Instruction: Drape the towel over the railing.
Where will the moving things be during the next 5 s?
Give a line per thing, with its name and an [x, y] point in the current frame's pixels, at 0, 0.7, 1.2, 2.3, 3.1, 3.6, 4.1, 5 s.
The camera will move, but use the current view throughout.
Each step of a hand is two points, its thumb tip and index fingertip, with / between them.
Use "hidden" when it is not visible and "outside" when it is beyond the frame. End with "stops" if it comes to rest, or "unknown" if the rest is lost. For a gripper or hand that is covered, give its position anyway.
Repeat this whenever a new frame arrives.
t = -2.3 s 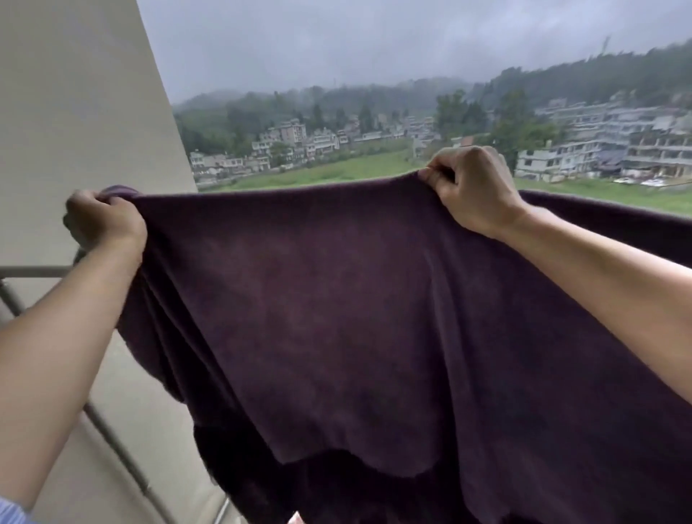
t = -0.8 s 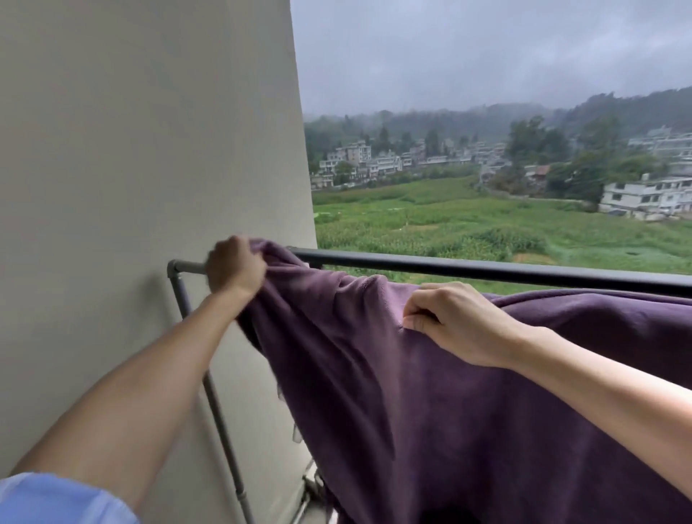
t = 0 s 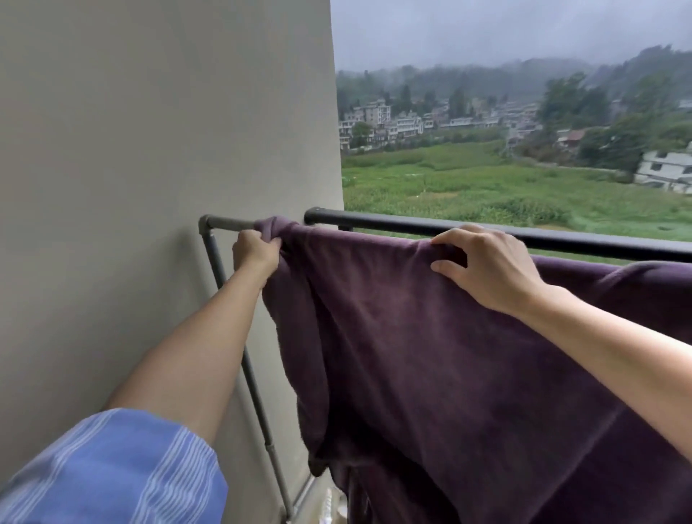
large dark purple towel: [487, 378] [477, 380] [471, 374] [435, 337] [436, 356] [424, 358] [404, 325] [447, 367]
left hand: [280, 237]/[269, 243] [257, 251]/[227, 249] [239, 300]/[240, 302] [162, 199]/[152, 193] [248, 242]/[241, 245] [238, 240]/[236, 240] [180, 211]/[184, 209] [318, 221]/[327, 224]
right hand: [431, 262]/[432, 238] [406, 252]/[403, 251] [399, 233]/[400, 235] [393, 198]/[404, 207] [381, 246]/[385, 242] [374, 251]/[384, 238] [338, 205]/[344, 209] [424, 237]/[437, 244]

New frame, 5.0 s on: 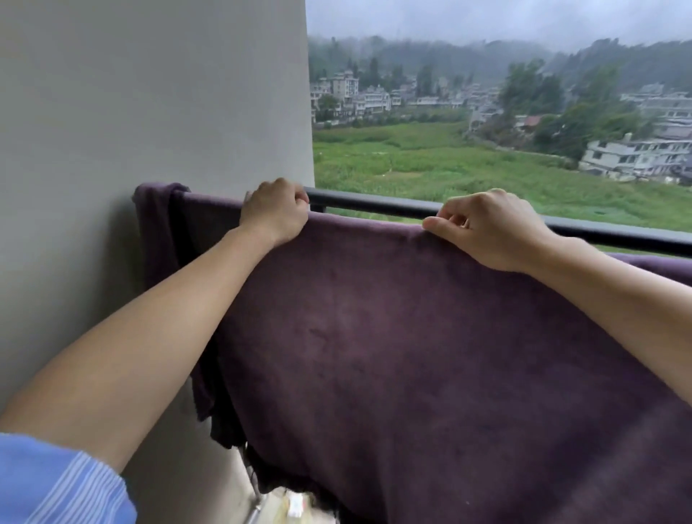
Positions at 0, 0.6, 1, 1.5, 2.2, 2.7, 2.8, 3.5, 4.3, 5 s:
large dark purple towel: [443, 362] [635, 490] outside outside outside outside outside [669, 409] [501, 322] [487, 360]
left hand: [297, 197]/[308, 202] outside/[685, 274] outside outside outside outside outside outside [492, 103]/[447, 112] [636, 282]/[605, 270]
right hand: [424, 220]/[435, 227] outside outside outside outside outside outside outside outside [588, 230]/[587, 232]

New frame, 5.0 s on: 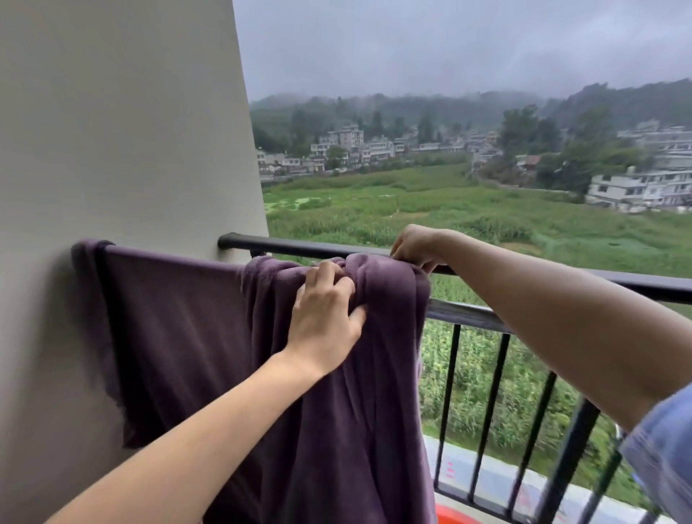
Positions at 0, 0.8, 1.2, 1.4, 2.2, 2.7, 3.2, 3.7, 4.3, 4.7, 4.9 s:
large dark purple towel: [276, 373] [268, 319] [257, 339] [250, 347] [296, 347] [312, 407] [396, 417] [463, 505] [416, 482] [468, 515] outside
left hand: [366, 306]/[348, 298] [209, 139]/[204, 146] [243, 241]/[238, 239] [251, 253]/[241, 248] [287, 248]/[274, 257] [305, 241]/[298, 253] [392, 163]/[381, 197] [551, 307]/[510, 314] [379, 319]/[382, 299] [466, 330]/[461, 295] [549, 345]/[520, 311]
right hand: [388, 267]/[397, 268] [365, 152]/[368, 158] [343, 229]/[343, 234] [320, 264]/[346, 281] unknown

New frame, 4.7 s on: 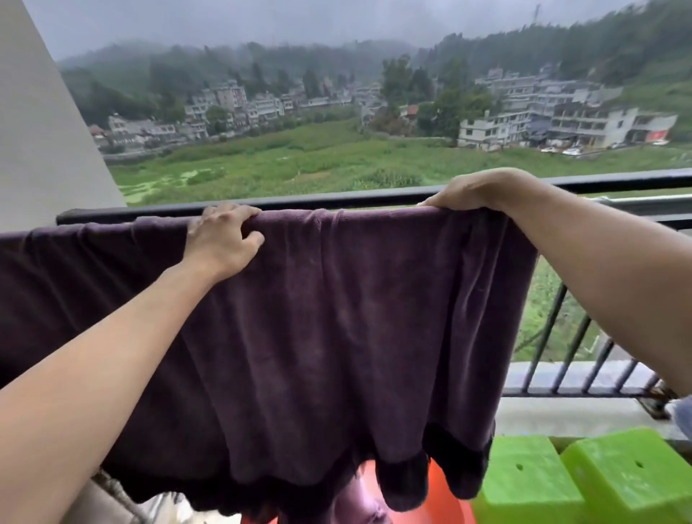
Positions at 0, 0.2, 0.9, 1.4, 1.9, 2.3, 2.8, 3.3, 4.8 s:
large dark purple towel: [270, 351] [286, 355] [336, 350] [323, 341] [399, 340] [356, 333] [400, 330] [407, 342] [557, 258]
left hand: [258, 232]/[256, 209] [309, 229]/[296, 212] [373, 226]/[373, 214] [367, 218]/[359, 211] [437, 194]/[408, 224] [419, 234]/[406, 211] [451, 195]/[428, 208] [471, 204]/[431, 225] [625, 126]/[614, 113]
right hand: [418, 211]/[439, 232] [434, 174]/[451, 193] [572, 186]/[577, 192] [503, 186]/[513, 192] [644, 266]/[660, 278] [532, 198]/[559, 203] outside [616, 180]/[654, 190] outside

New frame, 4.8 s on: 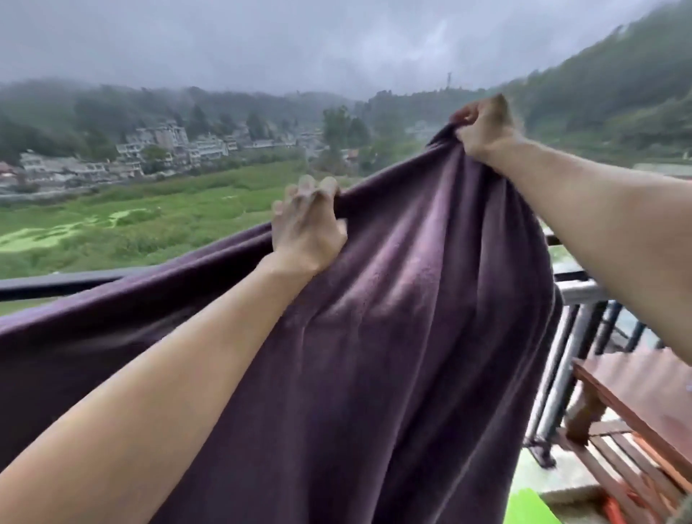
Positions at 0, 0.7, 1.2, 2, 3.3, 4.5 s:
large dark purple towel: [308, 367] [343, 469] [337, 507] [423, 452] [527, 398] [450, 439]
left hand: [343, 219]/[336, 203] [427, 278]/[384, 302] [423, 285]/[394, 300] [429, 279]/[427, 275] [577, 244]/[560, 251] [582, 279]/[532, 305]
right hand: [457, 130]/[442, 125] [549, 277]/[555, 303] [613, 300]/[599, 288] [521, 260]/[522, 265] outside [621, 401]/[617, 409]

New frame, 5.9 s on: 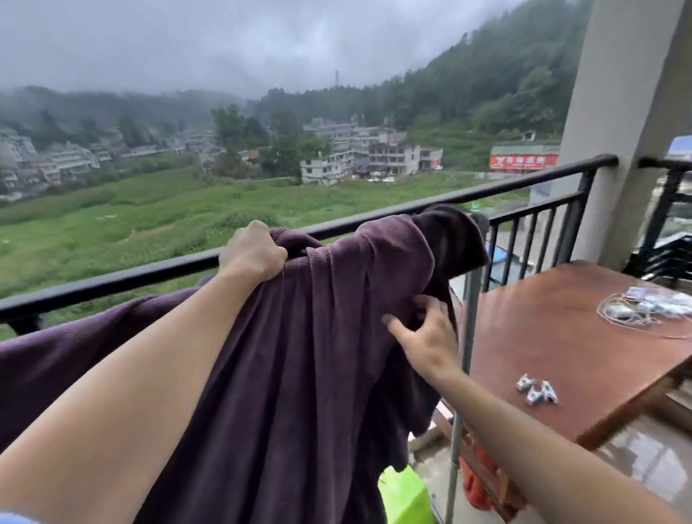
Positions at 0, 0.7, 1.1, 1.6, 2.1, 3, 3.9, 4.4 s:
large dark purple towel: [259, 384] [274, 363] [318, 344] [308, 370] [299, 382] [302, 371] [350, 360] [398, 344]
left hand: [276, 250]/[270, 243] [265, 231]/[270, 219] [301, 212]/[282, 199] [355, 254]/[331, 261] [346, 246]/[342, 250] [368, 234]/[350, 248] [361, 222]/[355, 234] [410, 217]/[395, 238]
right hand: [383, 316]/[410, 304] [477, 113]/[470, 123] [391, 100]/[388, 103] [388, 193]/[388, 199] [408, 327]/[411, 333] [399, 217]/[403, 214] [507, 212]/[511, 227] [506, 253]/[507, 263]

